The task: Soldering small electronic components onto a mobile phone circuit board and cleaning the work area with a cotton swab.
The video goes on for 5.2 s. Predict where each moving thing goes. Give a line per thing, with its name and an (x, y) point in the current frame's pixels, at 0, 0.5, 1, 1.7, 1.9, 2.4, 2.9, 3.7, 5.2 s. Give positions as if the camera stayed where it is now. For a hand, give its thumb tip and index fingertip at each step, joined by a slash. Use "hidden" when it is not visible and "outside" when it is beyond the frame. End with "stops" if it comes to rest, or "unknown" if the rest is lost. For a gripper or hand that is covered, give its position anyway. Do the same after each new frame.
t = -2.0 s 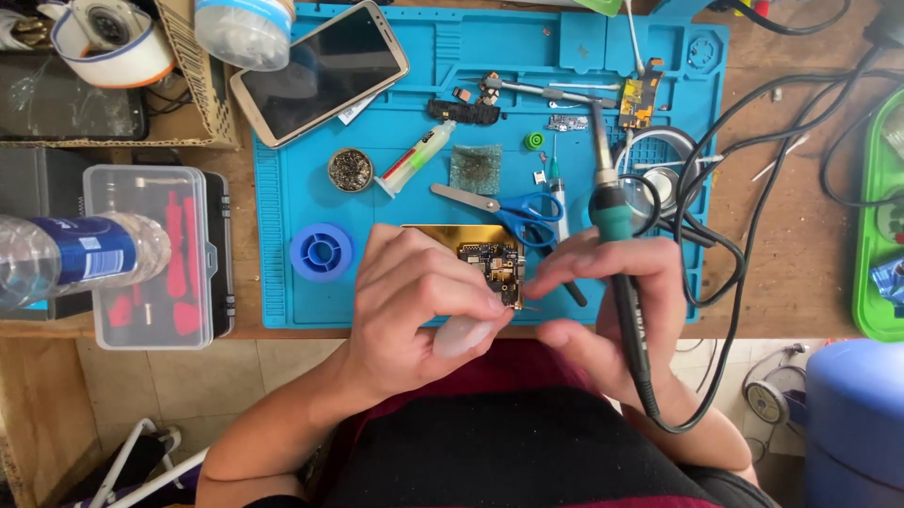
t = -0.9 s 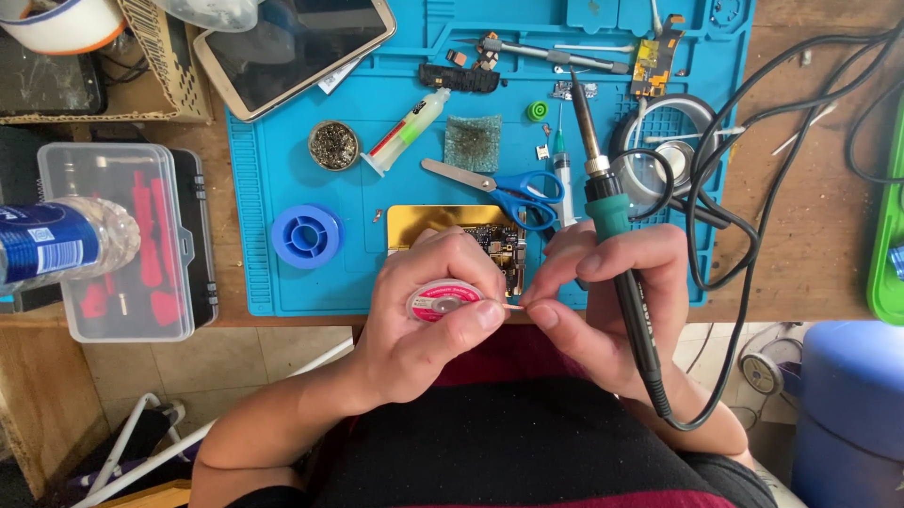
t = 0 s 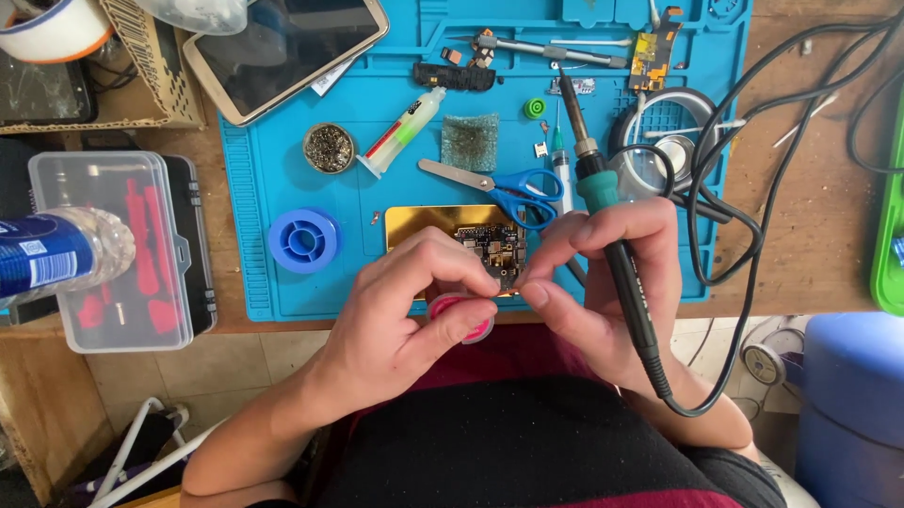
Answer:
soldering iron with green and black handle: (600, 195) (594, 198) (663, 244) (599, 303) (601, 306) (578, 307) (571, 304) stops
small pink and white spool of copper desoldering wick: (460, 316) (441, 300) (453, 248) (466, 230) (473, 238) (473, 234) (470, 234) (468, 230) (462, 225)
left hand: (491, 306)/(489, 288) (487, 287)/(488, 273) (433, 235)/(437, 250) (446, 230)/(444, 236) (460, 238)/(453, 244) (458, 237)/(454, 245) (454, 232)/(452, 247) (474, 250)/(461, 244) (450, 267)/(471, 267)
right hand: (532, 286)/(591, 246) (521, 287)/(578, 247) (730, 368)/(682, 248) (594, 329)/(625, 296) (608, 330)/(632, 299) (580, 329)/(605, 301) (572, 326)/(596, 298) (568, 325)/(584, 300) (566, 320)/(585, 298)

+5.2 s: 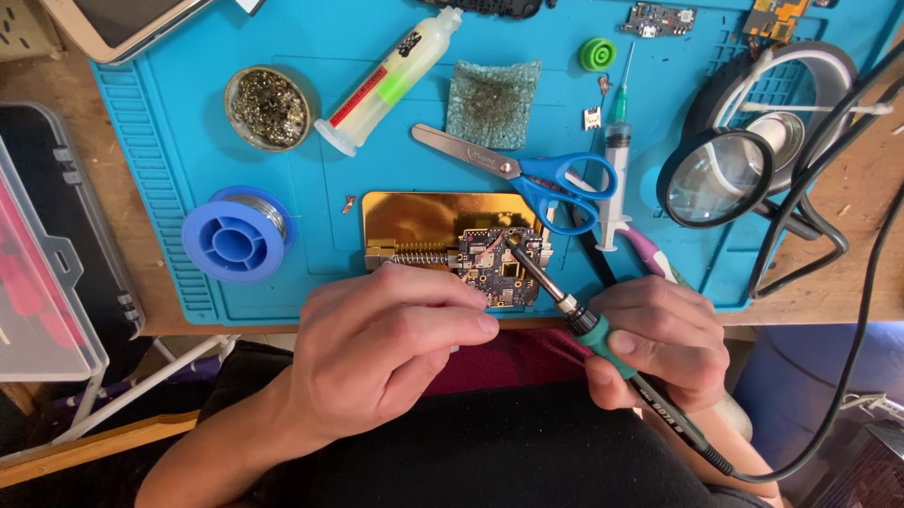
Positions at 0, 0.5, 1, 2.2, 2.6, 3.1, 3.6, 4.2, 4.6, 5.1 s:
soldering iron with green and black handle: (597, 336) (600, 337) (602, 342) (606, 346) (607, 343) (668, 348) (599, 339) (592, 335) stops
left hand: (458, 316)/(490, 323) (461, 308)/(487, 323) (462, 312)/(489, 327) (460, 315)/(496, 326) (460, 317)/(496, 324) (464, 327)/(491, 346) (458, 334)/(494, 333) (453, 327)/(490, 331) (455, 320)/(493, 331) (456, 317)/(494, 330)
right hand: (595, 360)/(625, 341) (596, 361)/(623, 342) (603, 366)/(634, 346) (611, 372)/(635, 346) (613, 367)/(644, 345) (677, 380)/(719, 356) (605, 368)/(629, 340) (595, 360)/(616, 335) stops

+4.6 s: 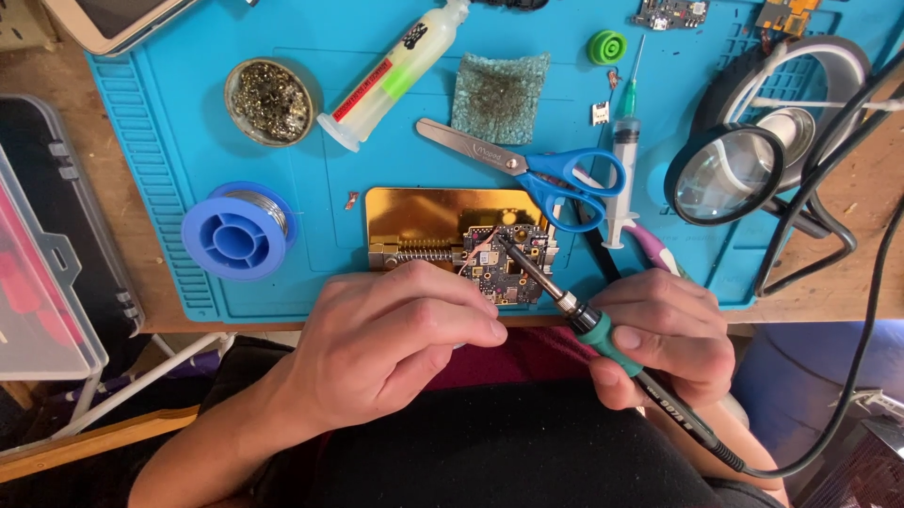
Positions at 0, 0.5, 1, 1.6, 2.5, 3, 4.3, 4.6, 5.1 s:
soldering iron with green and black handle: (597, 334) (596, 333) (592, 333) (623, 347) (599, 335) (599, 335) (605, 344) (606, 342) (656, 351)
left hand: (460, 318)/(498, 330) (460, 315)/(500, 328) (461, 317)/(498, 328) (468, 316)/(506, 335) (467, 316)/(504, 331) (465, 312)/(504, 332) (464, 311)/(505, 337) (465, 314)/(504, 340) (465, 322)/(496, 349)
right hand: (600, 362)/(620, 335) (598, 359)/(623, 336) (593, 357)/(624, 338) (628, 375)/(671, 352) (602, 362)/(627, 340) (603, 362)/(626, 340) (611, 369)/(637, 347) (611, 370)/(642, 348) (671, 385)/(712, 361)

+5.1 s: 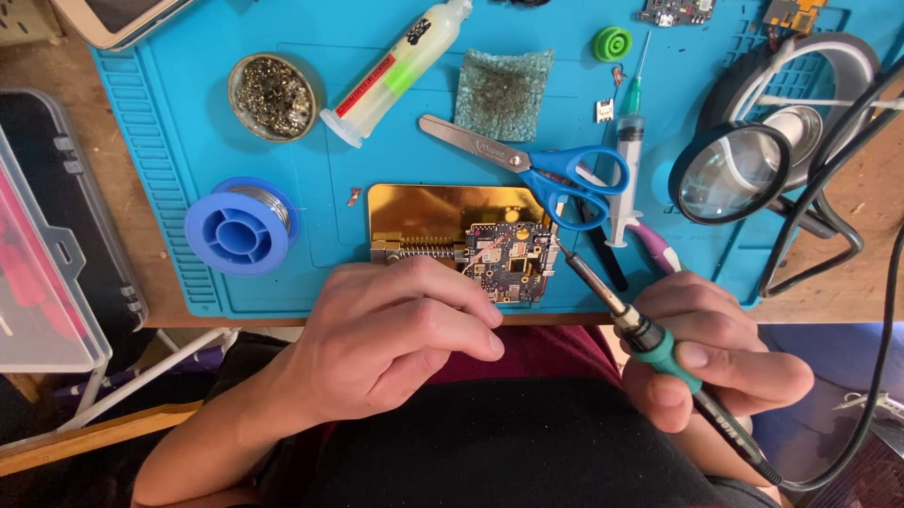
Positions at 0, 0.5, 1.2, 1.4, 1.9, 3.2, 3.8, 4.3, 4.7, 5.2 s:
soldering iron with green and black handle: (655, 350) (613, 344) (607, 339) (603, 340) (598, 339) (599, 336) (594, 334) (595, 330) (597, 331) (681, 352)
small pink and white spool of copper desoldering wick: (473, 261) (490, 261) (489, 256) (488, 256) (485, 257) (482, 257) (483, 254) (482, 246) (483, 245) (510, 301)
left hand: (463, 319)/(494, 346) (469, 319)/(504, 342) (462, 314)/(504, 340) (463, 316)/(503, 338) (462, 314)/(501, 340) (460, 319)/(497, 343) (463, 316)/(495, 342) (463, 321)/(495, 338) (464, 322)/(496, 339) (479, 373)/(515, 399)
right hand: (670, 384)/(712, 361) (619, 372)/(654, 349) (613, 366)/(640, 344) (612, 366)/(636, 344) (605, 364)/(630, 344) (601, 360)/(630, 342) (601, 363)/(625, 338) (597, 357)/(625, 335) (599, 360)/(628, 338) (701, 386)/(733, 363)

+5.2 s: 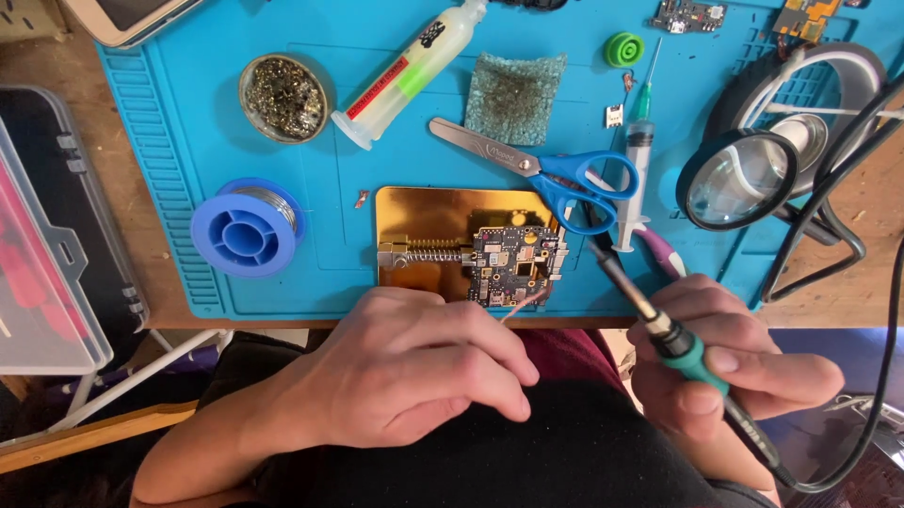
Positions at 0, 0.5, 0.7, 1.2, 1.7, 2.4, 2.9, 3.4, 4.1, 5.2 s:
soldering iron with green and black handle: (686, 358) (685, 362) (666, 359) (629, 352) (618, 347) (613, 346) stops
small pink and white spool of copper desoldering wick: (520, 306) (440, 356) (504, 283) (507, 268) stops
left hand: (490, 378)/(524, 405) (423, 359)/(454, 381) (485, 349)/(511, 387) (488, 329)/(515, 360) (485, 328)/(511, 358) (483, 330)/(512, 356) (485, 328)/(513, 361) (487, 333)/(513, 362) stops
right hand: (707, 393)/(738, 371) (697, 392)/(738, 377) (679, 393)/(725, 374) (637, 377)/(672, 357) (627, 375)/(652, 350) (622, 371)/(652, 354) (622, 375)/(649, 355) (619, 377)/(640, 354) stops

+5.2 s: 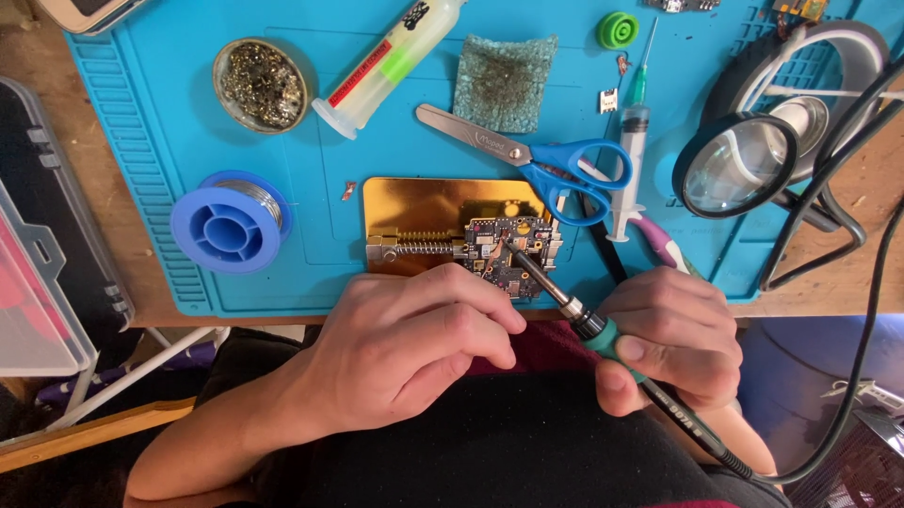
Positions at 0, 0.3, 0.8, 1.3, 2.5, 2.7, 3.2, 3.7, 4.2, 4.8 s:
soldering iron with green and black handle: (602, 339) (597, 338) (608, 338) (597, 335) (606, 334) (607, 337) (597, 336) (601, 331) (598, 332) (789, 389)
small pink and white spool of copper desoldering wick: (494, 257) (492, 257) (499, 255) (493, 254) (498, 253) (497, 252) (493, 257) (497, 250) (497, 252) (360, 339)
left hand: (482, 328)/(505, 357) (482, 326)/(506, 357) (482, 328)/(510, 355) (483, 330)/(508, 356) (484, 325)/(512, 353) (487, 326)/(511, 355) (490, 330)/(513, 361) (487, 325)/(515, 353) (488, 323)/(516, 353) (334, 328)/(368, 351)
right hand: (610, 367)/(635, 348) (603, 368)/(627, 347) (616, 368)/(643, 349) (603, 364)/(625, 344) (613, 364)/(638, 344) (615, 368)/(642, 345) (607, 370)/(632, 346) (606, 360)/(630, 339) (602, 359)/(631, 342) (766, 429)/(824, 400)

